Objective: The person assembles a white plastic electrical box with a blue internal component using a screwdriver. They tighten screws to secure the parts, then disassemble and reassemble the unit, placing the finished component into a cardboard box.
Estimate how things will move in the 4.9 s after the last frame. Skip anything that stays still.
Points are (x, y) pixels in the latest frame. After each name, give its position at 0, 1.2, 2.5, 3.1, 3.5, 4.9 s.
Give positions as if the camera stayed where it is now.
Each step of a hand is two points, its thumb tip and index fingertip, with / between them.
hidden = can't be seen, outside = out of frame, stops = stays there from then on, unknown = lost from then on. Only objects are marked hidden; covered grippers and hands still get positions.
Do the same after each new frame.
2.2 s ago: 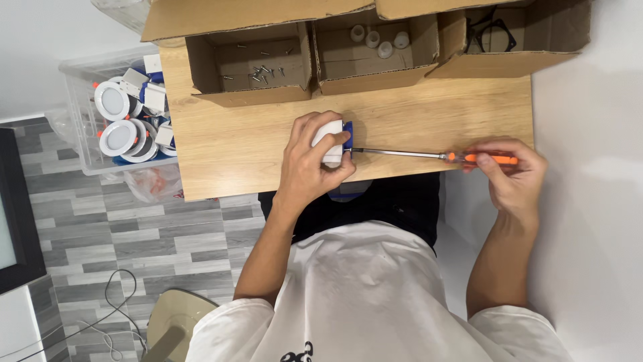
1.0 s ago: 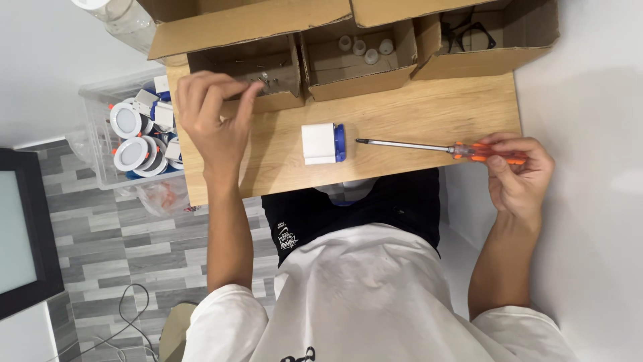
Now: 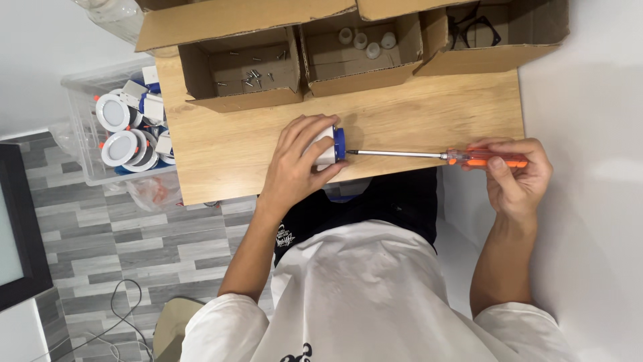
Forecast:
left hand: (351, 161)/(333, 144) (349, 165)/(344, 149) stops
right hand: (494, 158)/(496, 150) (474, 154)/(467, 150) (461, 173)/(474, 152) (457, 168)/(473, 149) (468, 162)/(471, 150) (455, 179)/(467, 146)

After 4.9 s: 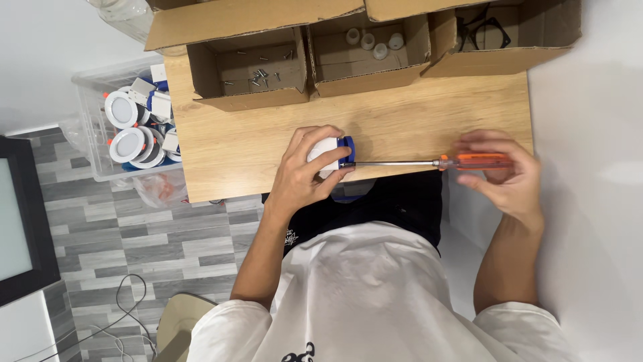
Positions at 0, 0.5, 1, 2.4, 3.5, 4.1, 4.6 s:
orange-handled screwdriver: (436, 163) (436, 160) (436, 162) (454, 158) (459, 176) (443, 173) (438, 167)
left hand: (353, 164)/(349, 152) (354, 165)/(347, 152) (341, 163)/(345, 152) (318, 144)/(316, 142) (354, 177)/(337, 147) (352, 178)/(338, 159) (352, 179)/(340, 161)
right hand: (460, 182)/(472, 148) (463, 170)/(479, 153) (468, 166)/(478, 154) (505, 165)/(511, 159) (511, 200)/(518, 186) (492, 187)/(498, 178) (480, 175)/(487, 166)

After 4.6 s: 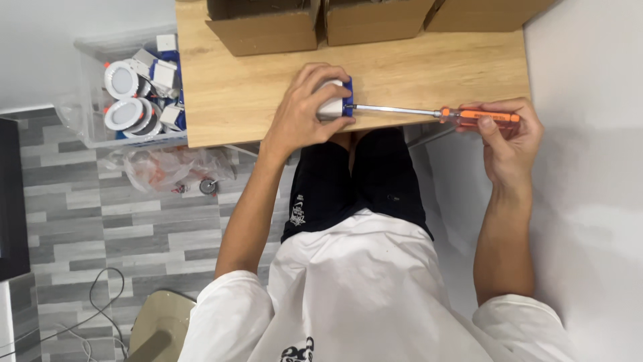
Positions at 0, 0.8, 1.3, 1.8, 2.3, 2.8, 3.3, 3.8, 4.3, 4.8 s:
orange-handled screwdriver: (440, 114) (437, 115) (435, 114) (434, 117) (431, 118) (430, 120) stops
right hand: (481, 117)/(487, 111) (479, 115)/(481, 113) (479, 112)/(478, 111) (478, 114)/(479, 112) (474, 109)/(466, 115) (456, 134)/(468, 130) (460, 132)/(468, 118) (460, 124)/(463, 118) (463, 119)/(459, 118) (467, 113)/(455, 117)

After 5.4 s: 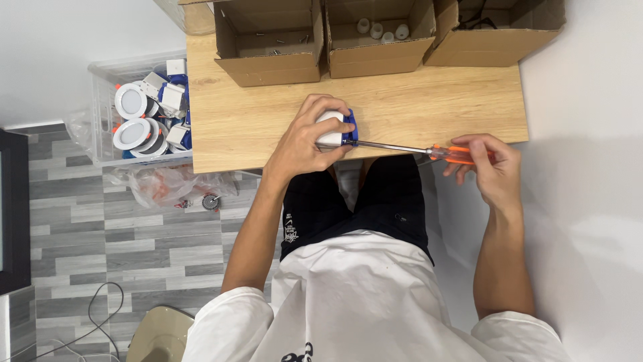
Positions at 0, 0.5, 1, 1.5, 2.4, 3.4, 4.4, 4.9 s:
orange-handled screwdriver: (429, 151) (430, 147) (431, 149) (431, 150) (438, 147) (427, 95) (411, 96) (414, 98)
blue socket with black terminal back: (351, 127) (350, 127) (350, 127) (351, 128) (351, 128) (352, 123) (351, 114) (350, 123)
small silver screw: hidden (350, 141) (351, 142) (352, 143) (352, 140) (292, 33) hidden hidden
left hand: (351, 147)/(352, 132) (350, 148)/(352, 133) (345, 148)/(350, 133) (344, 146)/(352, 132) (349, 140)/(350, 134) (291, 33)/(287, 37) (356, 137)/(347, 96) (353, 145)/(357, 103)
right hand: (474, 139)/(456, 141) (455, 160)/(468, 142) (458, 154)/(466, 141) (463, 146)/(462, 146) (463, 161)/(473, 155) (448, 107)/(459, 96) (430, 107)/(435, 95) (434, 109)/(439, 99)

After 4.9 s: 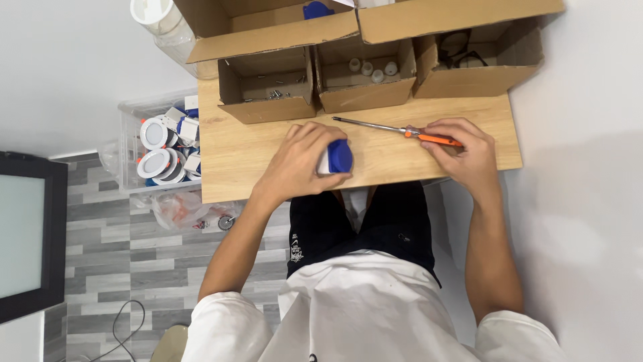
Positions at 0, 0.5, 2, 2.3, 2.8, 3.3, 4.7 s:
orange-handled screwdriver: (401, 131) (401, 133) (400, 133) (400, 133) (400, 133) (396, 128) (351, 6)
blue socket with black terminal back: (340, 157) (326, 161) (365, 191) (273, 107) (202, 82) outside outside
black rubber gasket: hidden hidden (380, 185) (462, 97) hidden hidden hidden
left hand: (344, 177)/(346, 138) (341, 179)/(341, 150) (369, 216)/(369, 187) (290, 151)/(238, 106) (144, 159)/(150, 74) (90, 4)/outside outside
right hand: (422, 140)/(425, 131) (422, 144)/(424, 134) (392, 171)/(387, 175) (503, 104)/(500, 109) (510, 49)/(506, 46) (396, 134)/(400, 118) outside/(354, 5)

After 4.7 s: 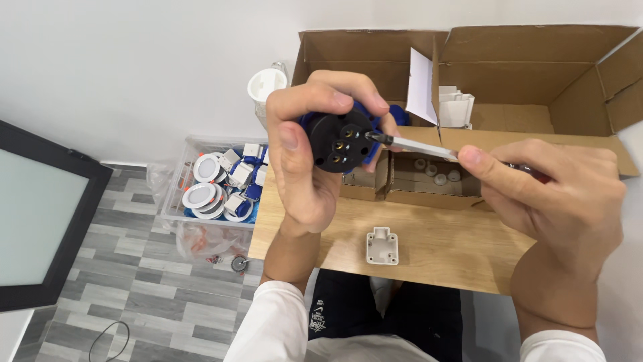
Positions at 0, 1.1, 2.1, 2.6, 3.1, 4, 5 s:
orange-handled screwdriver: (467, 158) (451, 158) (443, 150) (458, 149) (460, 158) (433, 174) (562, 156)
blue socket with black terminal back: (340, 137) (352, 129) (351, 113) (358, 116) (347, 120) (347, 128) (441, 122)
left hand: (289, 129)/(341, 106) (319, 103)/(349, 97) (322, 88)/(347, 82) (329, 94)/(356, 87) (309, 98)/(340, 88) (313, 112)/(338, 98) (460, 175)/(451, 63)
right hand: (491, 153)/(468, 155) (457, 165)/(434, 144) (474, 145)/(433, 143) (500, 137)/(448, 146) (496, 143)/(448, 156) (446, 177)/(418, 167) (513, 135)/(529, 99)

